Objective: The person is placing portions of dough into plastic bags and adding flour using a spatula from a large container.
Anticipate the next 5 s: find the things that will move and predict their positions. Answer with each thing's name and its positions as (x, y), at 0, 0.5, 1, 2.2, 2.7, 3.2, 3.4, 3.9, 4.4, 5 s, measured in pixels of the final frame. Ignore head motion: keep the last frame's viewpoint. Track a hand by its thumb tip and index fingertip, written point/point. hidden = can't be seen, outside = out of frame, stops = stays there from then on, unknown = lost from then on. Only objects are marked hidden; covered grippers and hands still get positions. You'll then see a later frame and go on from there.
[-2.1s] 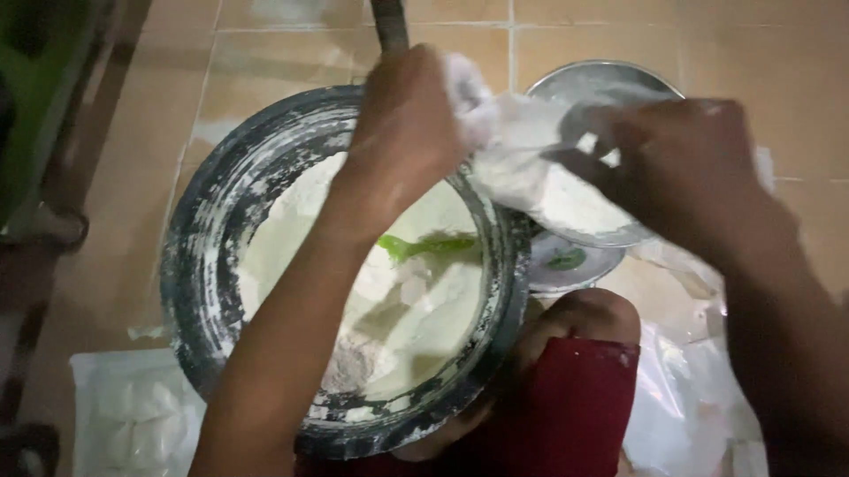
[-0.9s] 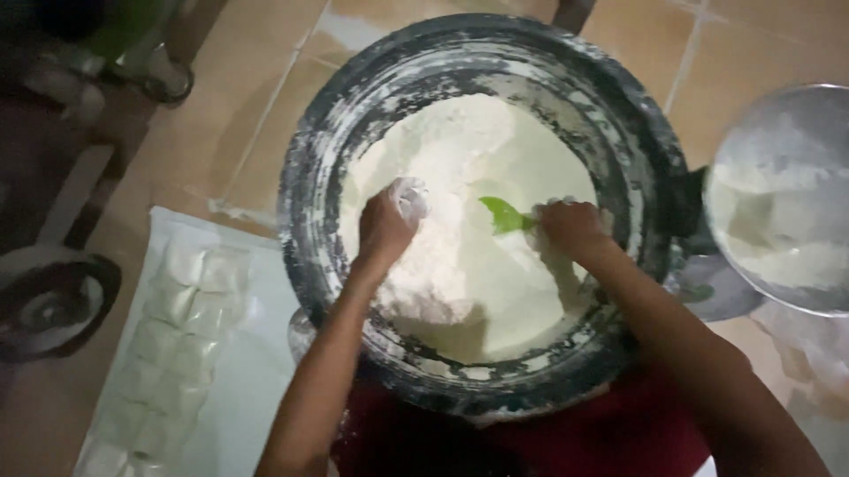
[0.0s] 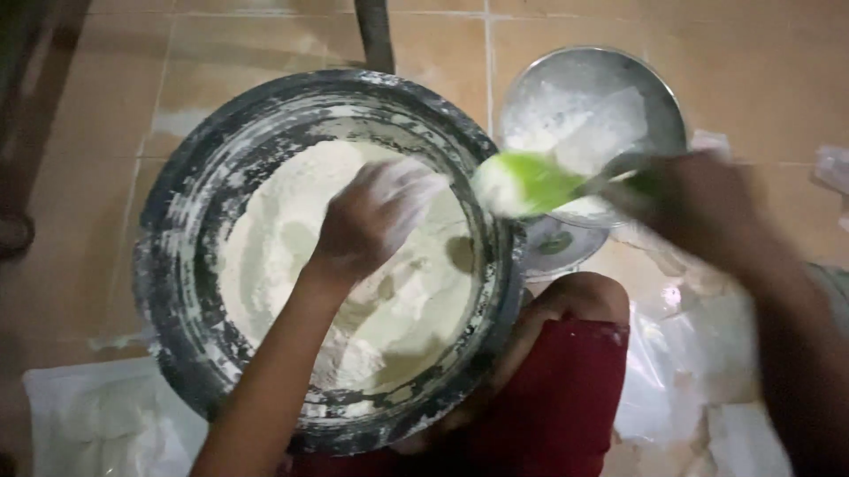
green plastic spoon: (550, 187) (591, 139) (637, 84) (511, 208) (577, 154) (675, 76) (463, 270) (391, 283) stops
small clear plastic bag: (594, 136) (579, 142) (579, 137) (575, 138) (589, 144) (558, 195) (558, 195) (558, 195) (552, 215) (431, 214)
left hand: (420, 193)/(440, 181) (575, 113)/(585, 82) (567, 87)/(591, 75) (364, 247)/(367, 233) (564, 119)/(582, 119) (539, 90)/(548, 70) (459, 102)/(483, 76) (494, 217)/(507, 195) (512, 201)/(522, 190) (404, 171)/(405, 187)

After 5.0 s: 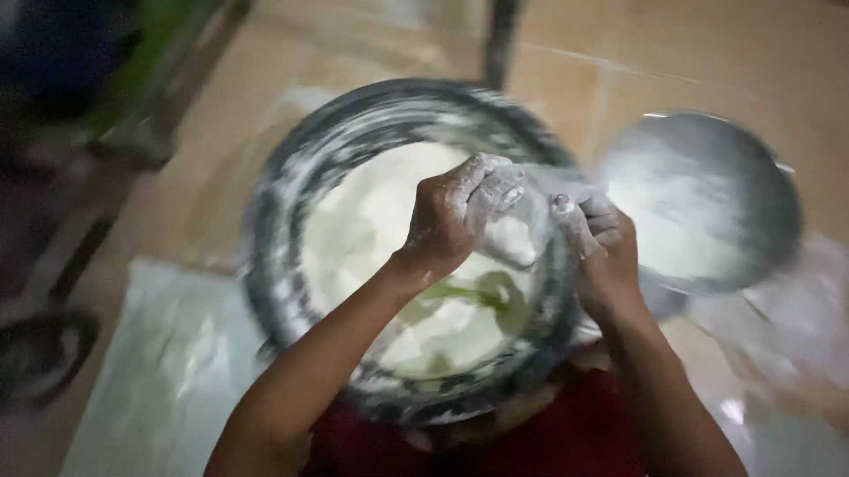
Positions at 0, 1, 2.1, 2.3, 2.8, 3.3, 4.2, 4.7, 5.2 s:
small clear plastic bag: (520, 223) (258, 396) (275, 397) (265, 437) outside outside hidden hidden hidden
small clear plastic bag: hidden hidden hidden hidden hidden hidden (698, 463) (698, 463) (716, 443)
left hand: (506, 179)/(501, 194) (268, 403)/(279, 401) (297, 414)/(268, 390) (268, 446)/(256, 440) outside outside (500, 350)/(499, 329) (555, 360)/(558, 346) (575, 379)/(580, 366)
right hand: (559, 195)/(562, 223) (297, 376)/(304, 378) (295, 379)/(300, 360) (227, 435)/(247, 415) (252, 445)/(264, 440) (310, 435)/(312, 430) (718, 452)/(735, 452) (662, 433)/(678, 448) (725, 465)/(725, 454)

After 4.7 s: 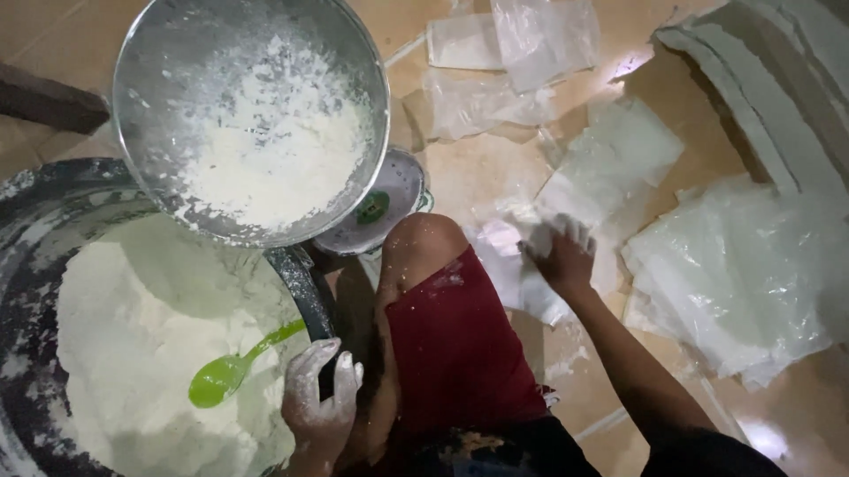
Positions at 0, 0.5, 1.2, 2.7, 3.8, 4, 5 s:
small clear plastic bag: (537, 258) (542, 230) (276, 408) outside (41, 411) (47, 419) (38, 409)
left hand: (346, 353)/(332, 347) (372, 354)/(362, 343) (288, 414)/(228, 420) (52, 392)/(56, 379) (80, 375)/(82, 366) (75, 382)/(76, 375) (71, 383)/(45, 375)
right hand: (525, 237)/(548, 227) (571, 222)/(567, 212) (380, 309)/(403, 300) (64, 373)/(71, 353) (107, 360)/(109, 355) (101, 365)/(108, 354) (91, 358)/(96, 347)

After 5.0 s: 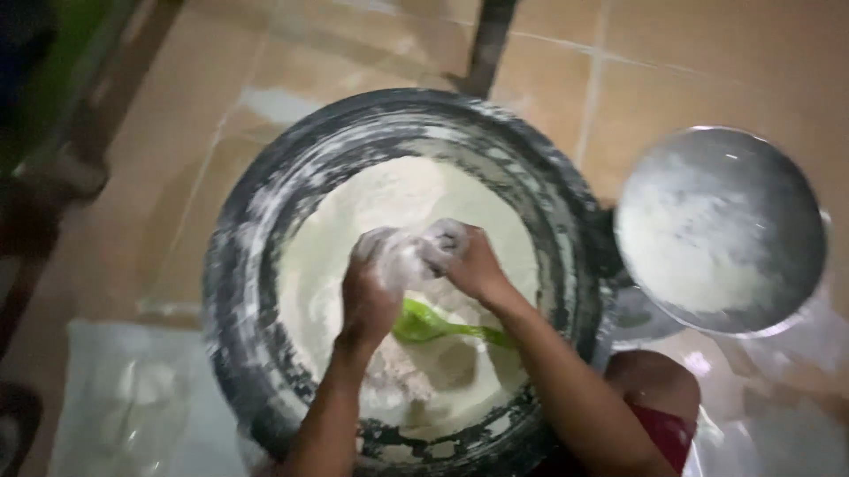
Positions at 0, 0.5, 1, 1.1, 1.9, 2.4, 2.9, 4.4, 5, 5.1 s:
green plastic spoon: (442, 326) (442, 326) (442, 326) (442, 326) (407, 284) (503, 299) (462, 303) (427, 298) (485, 311) (470, 306)
small clear plastic bag: (405, 258) (402, 253) (384, 249) (368, 249) (355, 254) (399, 270) (440, 282) (372, 268) (428, 292) (433, 289)
left hand: (410, 256)/(403, 236) (398, 252)/(382, 239) (351, 235)/(348, 239) (333, 234)/(330, 237) (328, 227)/(325, 231) (383, 239)/(379, 231) (439, 266)/(434, 264) (347, 249)/(346, 258) (402, 282)/(401, 277) (398, 284)/(399, 279)
right hand: (420, 250)/(424, 245) (412, 260)/(421, 241) (423, 273)/(434, 253) (455, 308)/(461, 291) (430, 293)/(437, 288) (519, 308)/(525, 293) (483, 311)/(488, 299) (459, 299)/(470, 305) (509, 324)/(512, 311) (484, 310)/(494, 300)

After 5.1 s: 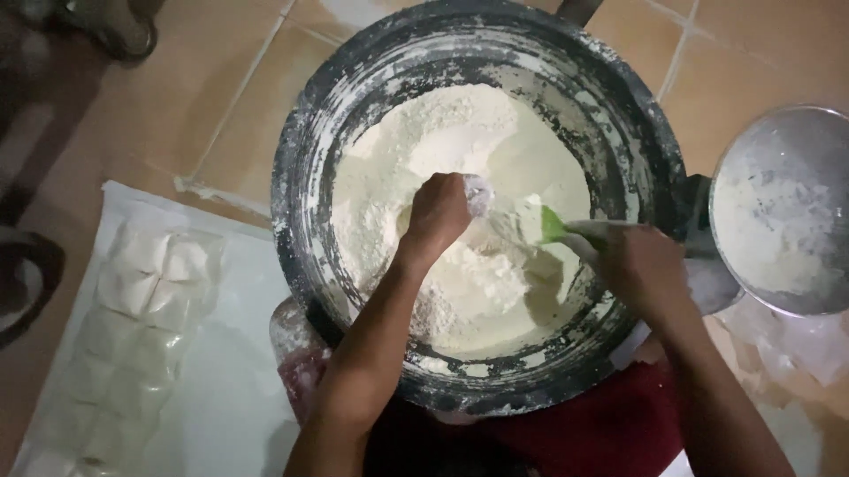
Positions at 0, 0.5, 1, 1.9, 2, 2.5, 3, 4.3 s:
green plastic spoon: (557, 229) (521, 217) (488, 205) (578, 248) (578, 248) (578, 248) (578, 248) (482, 260)
small clear plastic bag: (494, 219) (486, 212) (477, 207) (478, 211) (487, 206) (746, 201) (820, 207) (748, 223)
left hand: (460, 207)/(460, 203) (483, 202)/(480, 196) (474, 201)/(473, 196) (480, 171)/(472, 166) (478, 167)/(474, 172) (816, 154)/(819, 112) outside (417, 197)/(422, 189)
right hand: (565, 238)/(569, 233) (536, 221)/(540, 236) (556, 218)/(547, 235) (511, 227)/(506, 220) (520, 220)/(518, 215) (832, 229)/outside outside (519, 263)/(527, 261)

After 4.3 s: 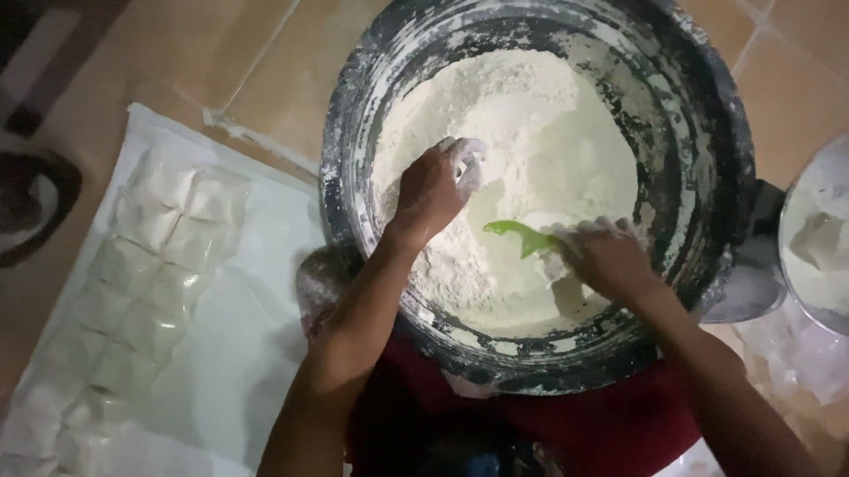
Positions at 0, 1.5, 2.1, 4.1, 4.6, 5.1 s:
green plastic spoon: (533, 238) hidden hidden hidden (564, 233) (564, 233)
small clear plastic bag: (823, 236) outside outside outside outside outside
left hand: (473, 164)/(478, 156) outside (713, 160)/(728, 137) outside outside outside

